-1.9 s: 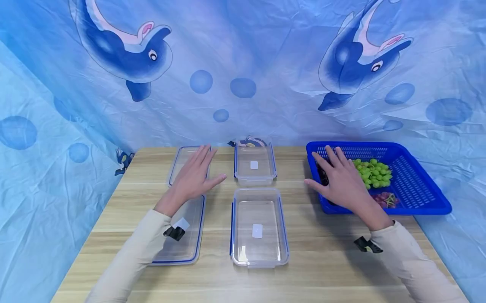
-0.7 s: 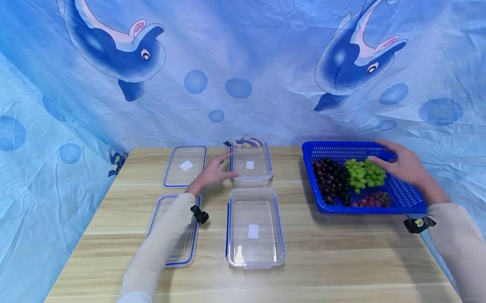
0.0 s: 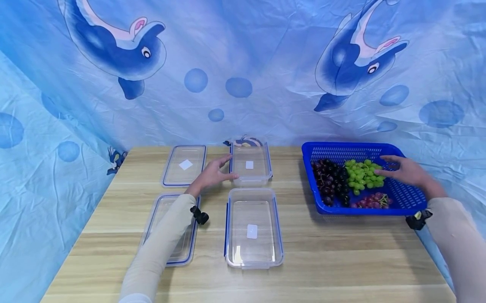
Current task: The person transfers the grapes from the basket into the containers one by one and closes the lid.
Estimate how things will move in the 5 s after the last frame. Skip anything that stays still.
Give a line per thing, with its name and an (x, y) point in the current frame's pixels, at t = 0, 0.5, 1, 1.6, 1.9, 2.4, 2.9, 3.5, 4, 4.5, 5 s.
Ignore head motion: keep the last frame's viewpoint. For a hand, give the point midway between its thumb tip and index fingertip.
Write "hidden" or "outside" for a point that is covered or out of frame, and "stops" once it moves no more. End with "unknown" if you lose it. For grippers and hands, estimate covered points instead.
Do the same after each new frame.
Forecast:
green grape bunch: (373, 174) (373, 174) (373, 173) (374, 174) (375, 174) (381, 167) (372, 150) (329, 138) (289, 134) (260, 134) (249, 141)
right hand: (377, 165) (374, 173) (375, 171) (377, 172) (380, 170) (388, 162) (381, 146) (336, 131) (292, 127) (262, 128) (249, 135)

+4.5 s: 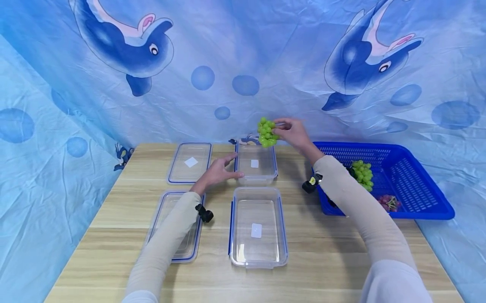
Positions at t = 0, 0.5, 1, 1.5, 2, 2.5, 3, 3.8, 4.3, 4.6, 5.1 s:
green grape bunch: (267, 133) (255, 140) (248, 147) (247, 149) stops
right hand: (268, 126) (255, 134) (248, 141) (246, 144) (245, 147) (247, 145) (255, 129) (331, 135) (358, 151) (362, 157) (363, 164)

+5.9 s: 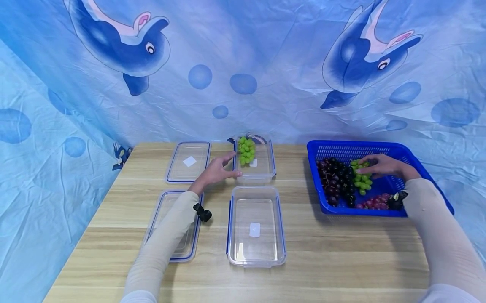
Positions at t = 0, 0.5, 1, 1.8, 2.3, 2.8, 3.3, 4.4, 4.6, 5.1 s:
green grape bunch: (361, 176) (362, 176) (362, 170) (357, 152) (335, 142) (307, 134) (278, 137) (260, 150) stops
right hand: (356, 168) (359, 169) (363, 163) (363, 143) (341, 132) (310, 124) (277, 126) (257, 140) stops

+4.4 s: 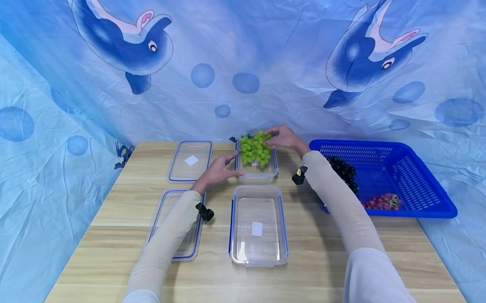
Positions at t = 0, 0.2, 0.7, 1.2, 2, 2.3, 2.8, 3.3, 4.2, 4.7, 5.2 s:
right hand: (260, 140) (259, 140) (259, 142) (258, 142) (256, 140) (257, 144) (256, 141) (265, 129) (339, 146) (372, 179) (379, 197)

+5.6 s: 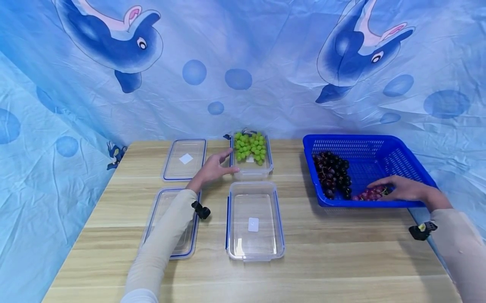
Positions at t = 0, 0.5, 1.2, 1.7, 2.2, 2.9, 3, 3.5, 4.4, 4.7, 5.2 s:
red grape bunch: (372, 194) (372, 193) (374, 190) (373, 178) (359, 161) (313, 142) (302, 141) (271, 144) (249, 157) (250, 162) (252, 165)
right hand: (370, 196) (371, 198) (377, 188) (380, 175) (362, 157) (312, 139) (302, 138) (269, 139) (246, 154) (246, 161) (254, 157)

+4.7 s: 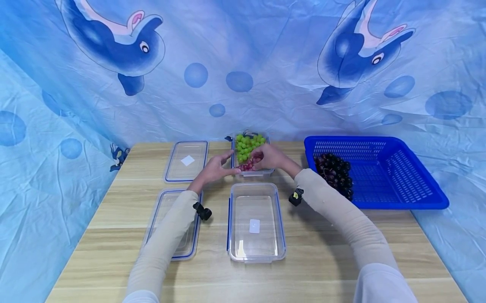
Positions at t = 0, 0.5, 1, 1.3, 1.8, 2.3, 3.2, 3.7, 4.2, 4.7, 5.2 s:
small clear lid with blue rim: (187, 161) (187, 161) (187, 161) (187, 161) (187, 161) (187, 161) (187, 161) (187, 161) (186, 160) (192, 152) (214, 145)
right hand: (247, 163) (255, 158) (256, 160) (259, 153) (249, 144) (228, 141) (199, 150) (199, 156) (199, 157) (208, 151) (230, 143)

